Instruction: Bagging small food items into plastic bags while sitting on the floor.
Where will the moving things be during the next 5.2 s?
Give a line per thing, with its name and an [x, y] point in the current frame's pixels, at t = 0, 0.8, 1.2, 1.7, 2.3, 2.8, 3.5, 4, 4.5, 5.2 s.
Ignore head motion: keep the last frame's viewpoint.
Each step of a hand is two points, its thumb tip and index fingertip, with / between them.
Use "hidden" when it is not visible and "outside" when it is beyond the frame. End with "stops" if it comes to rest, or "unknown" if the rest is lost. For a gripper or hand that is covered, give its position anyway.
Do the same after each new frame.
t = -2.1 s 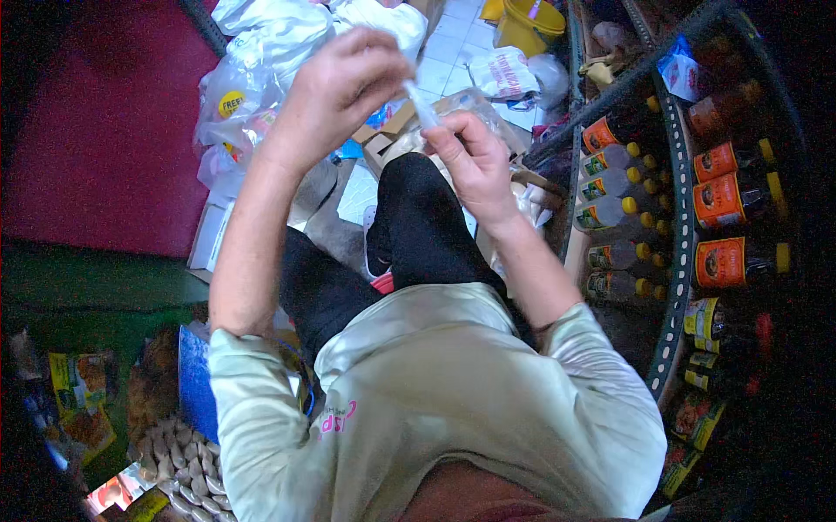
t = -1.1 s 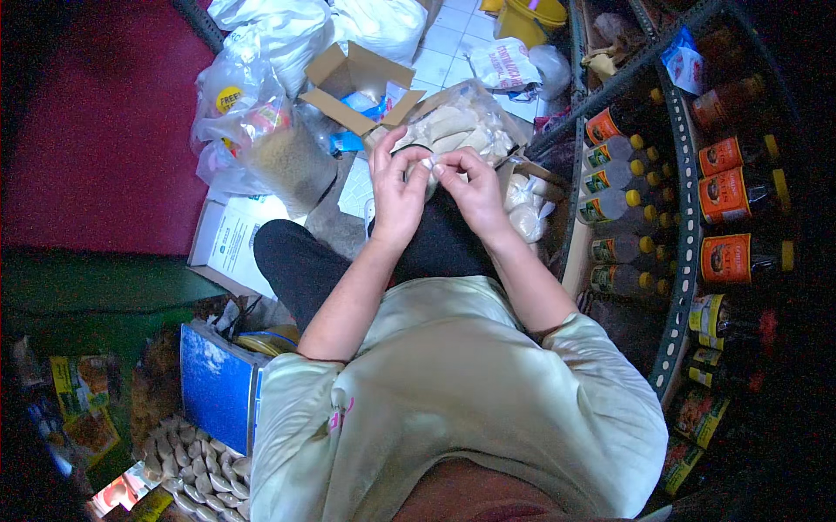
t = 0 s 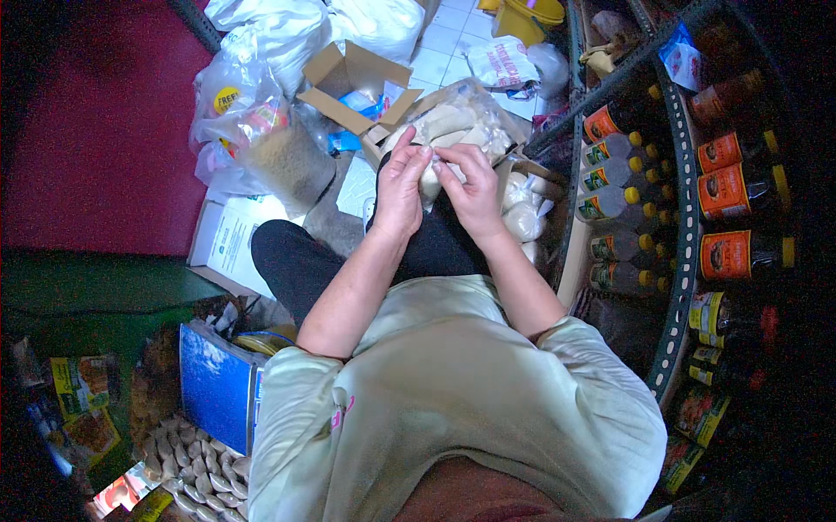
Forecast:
small clear bag of white grains: [428, 184] [428, 189] [459, 165] hidden hidden hidden hidden hidden hidden hidden
small clear bag of white grains: hidden hidden hidden [450, 183] [450, 183] [468, 167] [437, 178] [436, 169] [427, 168] [445, 144]
left hand: [423, 151]/[427, 150] [418, 149]/[427, 148] [402, 134]/[392, 112] [240, 226]/[245, 213] [254, 224]/[268, 208] [288, 209]/[294, 195] [442, 155]/[431, 151] [433, 135]/[428, 129] [443, 162]/[444, 128] [458, 53]/[461, 90]
right hand: [438, 167]/[441, 157] [432, 138]/[435, 124] [460, 168]/[464, 152] [539, 189]/[533, 195] [448, 188]/[450, 181] [490, 138]/[490, 137] [467, 145]/[467, 147] [463, 145]/[466, 126] [438, 138]/[436, 130] [486, 137]/[427, 118]

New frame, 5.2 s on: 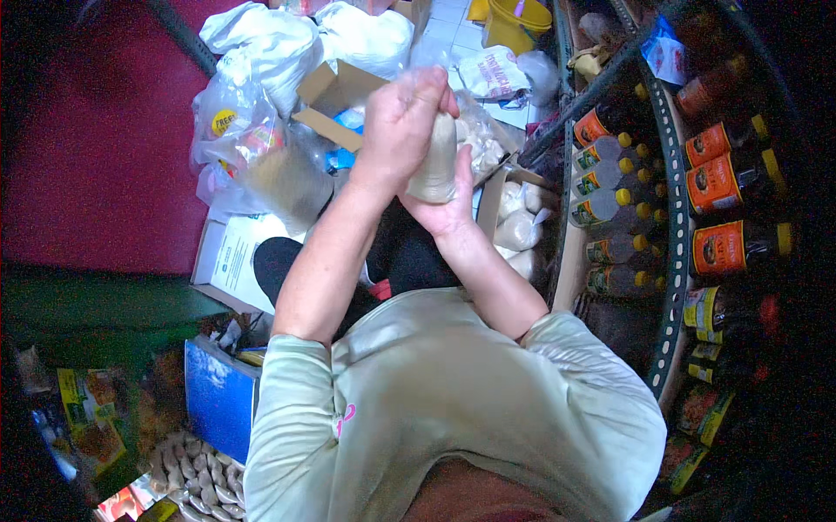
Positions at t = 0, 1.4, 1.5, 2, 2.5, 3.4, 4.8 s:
small clear bag of white grains: [435, 159] [431, 175] [430, 176] [424, 187] [428, 178] [411, 193] [401, 156]
left hand: [436, 71]/[442, 107] [453, 209]/[429, 149] [447, 212]/[427, 155] [446, 172]/[452, 164] [432, 173]/[448, 168] [432, 156]/[441, 150] [348, 100]/[369, 104]
right hand: [475, 150]/[417, 134] [439, 154]/[438, 144] [433, 153]/[431, 143] [434, 148]/[433, 144] [431, 152]/[425, 147] [421, 119]/[416, 121] [474, 154]/[425, 146]

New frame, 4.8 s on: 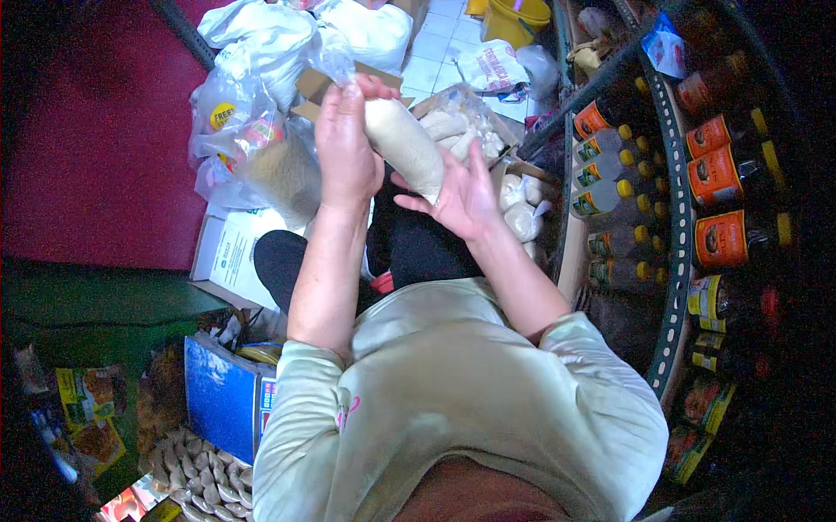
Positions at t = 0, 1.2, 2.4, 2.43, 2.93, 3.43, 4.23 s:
small clear bag of white grains: [402, 146] [432, 165] [431, 184] [433, 184] [416, 182] [430, 212] [436, 177]
left hand: [351, 87]/[372, 91] [446, 173]/[444, 147] [402, 138]/[419, 153] [396, 140]/[414, 157] [401, 155]/[409, 152] [449, 213]/[451, 201] [444, 173]/[443, 169]
right hand: [476, 143]/[426, 136] [438, 153]/[437, 145] [468, 162]/[414, 188] [464, 171]/[412, 204] [449, 189]/[438, 189] [458, 219]/[464, 226] [462, 171]/[468, 176]

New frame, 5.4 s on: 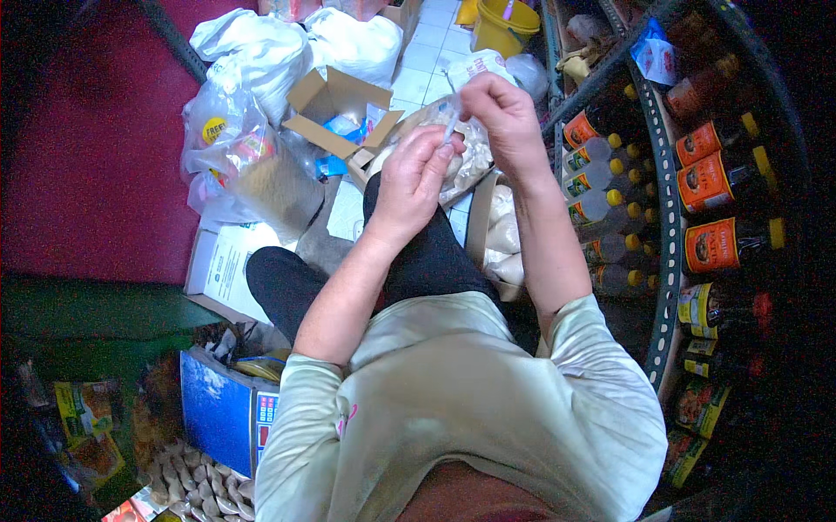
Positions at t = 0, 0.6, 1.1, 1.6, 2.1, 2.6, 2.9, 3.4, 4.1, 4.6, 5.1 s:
small clear bag of white grains: [425, 159] [421, 169] [419, 210] [411, 209] [452, 81] [420, 204] [419, 198] [408, 190] [417, 193] [418, 190] [406, 189]
left hand: [451, 149]/[454, 148] [350, 130]/[369, 134] [426, 200]/[431, 184] [417, 202]/[420, 195] [441, 115]/[449, 96] [428, 199]/[431, 193] [412, 193]/[414, 183] [405, 182]/[406, 169] [415, 167]/[420, 170] [414, 167]/[420, 167] [393, 153]/[391, 135]
right hand: [453, 98]/[457, 110] [455, 212]/[461, 172] [453, 186]/[426, 222] [446, 203]/[452, 202] [449, 187]/[449, 183] [442, 193]/[443, 186] [425, 195]/[426, 191] [415, 190]/[421, 183] [426, 180]/[429, 173] [425, 165]/[427, 157] [398, 208]/[408, 168]

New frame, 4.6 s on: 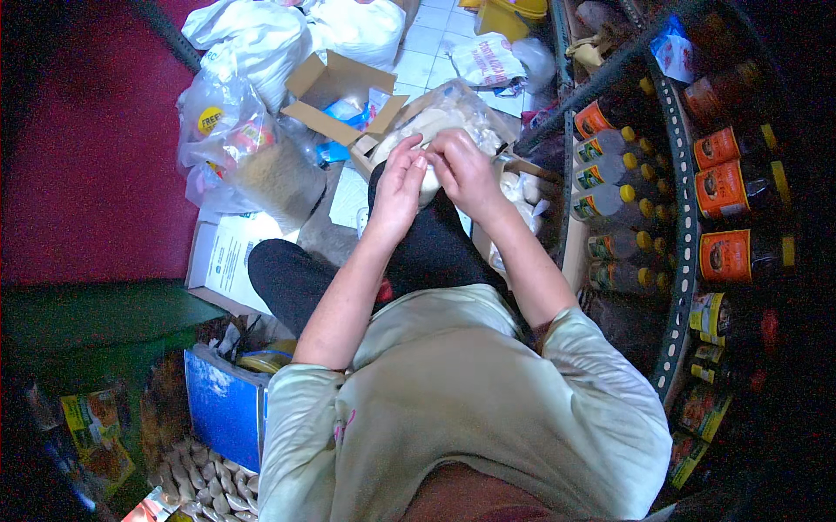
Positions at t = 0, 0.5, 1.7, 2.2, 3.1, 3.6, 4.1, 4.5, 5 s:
small clear bag of white grains: hidden hidden hidden [430, 110] [431, 150] [432, 154] [414, 186] [439, 157] [446, 164]
left hand: [422, 158]/[428, 158] [400, 143]/[396, 124] [284, 235]/[280, 225] [354, 198]/[342, 170] [447, 172]/[418, 141] [458, 177]/[418, 140] [435, 155]/[444, 139] [435, 63]/[444, 95] [465, 85]/[459, 114]
right hand: [434, 156]/[437, 149] [405, 201]/[415, 158] [420, 145]/[416, 135] [450, 92]/[451, 93] [452, 138]/[457, 119] [439, 132]/[437, 123] [423, 151]/[421, 140] [479, 138]/[424, 124] [483, 146]/[420, 130]

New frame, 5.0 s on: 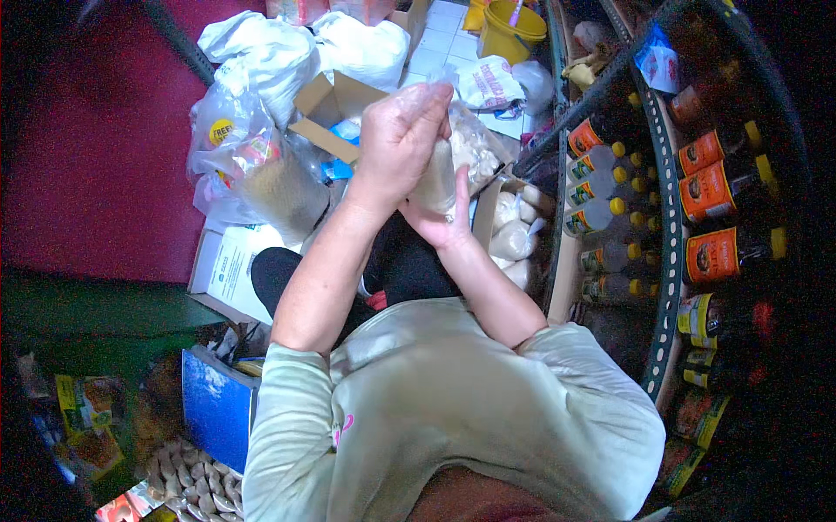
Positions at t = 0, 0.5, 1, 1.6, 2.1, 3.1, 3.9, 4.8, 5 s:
small clear bag of white grains: [435, 177] [421, 204] [426, 188] [416, 203] [413, 201] [413, 192] [402, 164] [410, 191] [414, 194]
left hand: [445, 102]/[443, 129] [437, 170]/[438, 172] [451, 217]/[428, 147] [440, 181]/[446, 167] [434, 179]/[441, 173] [415, 154]/[427, 163] [316, 124]/[336, 129] [423, 181]/[421, 174] [424, 182]/[419, 168]
right hand: [473, 162]/[415, 147] [478, 172]/[460, 144] [430, 167]/[431, 159] [423, 160]/[418, 149] [414, 163]/[417, 163] [421, 115]/[419, 118] [426, 220]/[458, 158] [422, 181]/[415, 170] [422, 176]/[421, 167]

